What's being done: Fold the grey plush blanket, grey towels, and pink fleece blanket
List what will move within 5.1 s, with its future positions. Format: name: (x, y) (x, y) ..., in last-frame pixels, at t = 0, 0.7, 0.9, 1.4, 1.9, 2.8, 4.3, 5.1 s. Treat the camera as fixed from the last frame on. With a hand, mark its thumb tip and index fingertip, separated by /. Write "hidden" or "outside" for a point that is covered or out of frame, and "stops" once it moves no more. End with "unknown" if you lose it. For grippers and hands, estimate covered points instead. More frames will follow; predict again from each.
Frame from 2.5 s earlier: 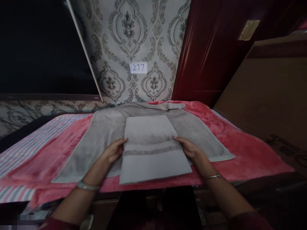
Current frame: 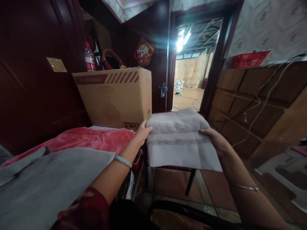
small folded light grey towel: (178, 135) (177, 135) (178, 135) (176, 133) (175, 135) (173, 140) hidden hidden
left hand: (152, 126)/(148, 117) (152, 126)/(152, 120) (155, 128)/(150, 118) (162, 138)/(161, 123) (160, 141)/(162, 120) (150, 162)/(160, 162) unknown
right hand: (198, 132)/(195, 129) (200, 131)/(205, 129) (198, 132)/(206, 119) (188, 137)/(187, 123) (188, 137)/(187, 123) (186, 139)/(185, 125) outside outside

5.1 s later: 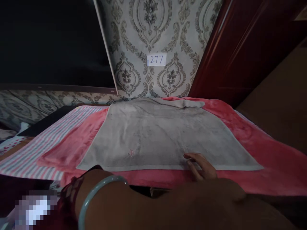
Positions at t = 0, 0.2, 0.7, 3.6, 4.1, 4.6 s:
large grey plush towel: (161, 130) (161, 130) (161, 130) hidden (154, 131) (152, 126)
right hand: (189, 162)/(184, 156) (194, 156)/(189, 151) (194, 150)/(189, 146) unknown

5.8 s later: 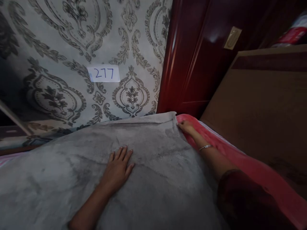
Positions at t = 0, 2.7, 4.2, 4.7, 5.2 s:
large grey plush towel: (120, 163) (127, 172) (120, 180) (121, 177) (120, 183)
right hand: (177, 123)/(178, 125) (195, 154)/(192, 146) (200, 152)/(199, 150) (198, 152)/(196, 150) (156, 165)/(151, 157)

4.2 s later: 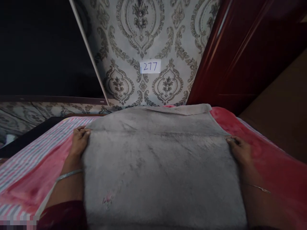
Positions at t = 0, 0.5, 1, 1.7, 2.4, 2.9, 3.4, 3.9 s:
large grey plush towel: (154, 139) (155, 139) (154, 142) (155, 139) (157, 139) (160, 137) (160, 137) (153, 143)
left hand: (90, 132)/(90, 133) (94, 134)/(95, 134) (128, 137)/(130, 133) (135, 136)/(136, 135) (147, 139)/(147, 134) (152, 134)/(151, 136) (151, 136)/(151, 136) (110, 139)/(112, 137)
right hand: (227, 139)/(226, 138) (224, 140)/(223, 139) (181, 139)/(177, 133) (175, 138)/(172, 137) (175, 137)/(173, 137) (194, 137)/(190, 134) (202, 138)/(200, 138) (201, 139)/(200, 140)

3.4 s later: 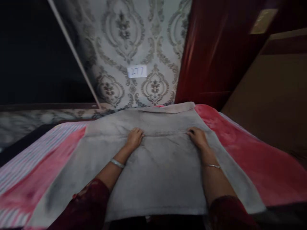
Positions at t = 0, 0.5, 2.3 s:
large grey plush towel: (151, 135) (144, 141) hidden
left hand: (142, 135)/(143, 135) (103, 141)/(105, 139) unknown

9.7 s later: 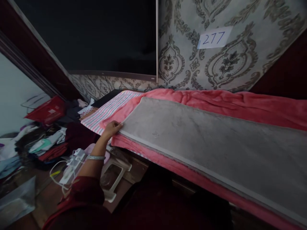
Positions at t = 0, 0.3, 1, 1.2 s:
left hand: (123, 124)/(119, 127) (121, 124)/(119, 128) (146, 120)/(144, 110) (159, 127)/(159, 116)

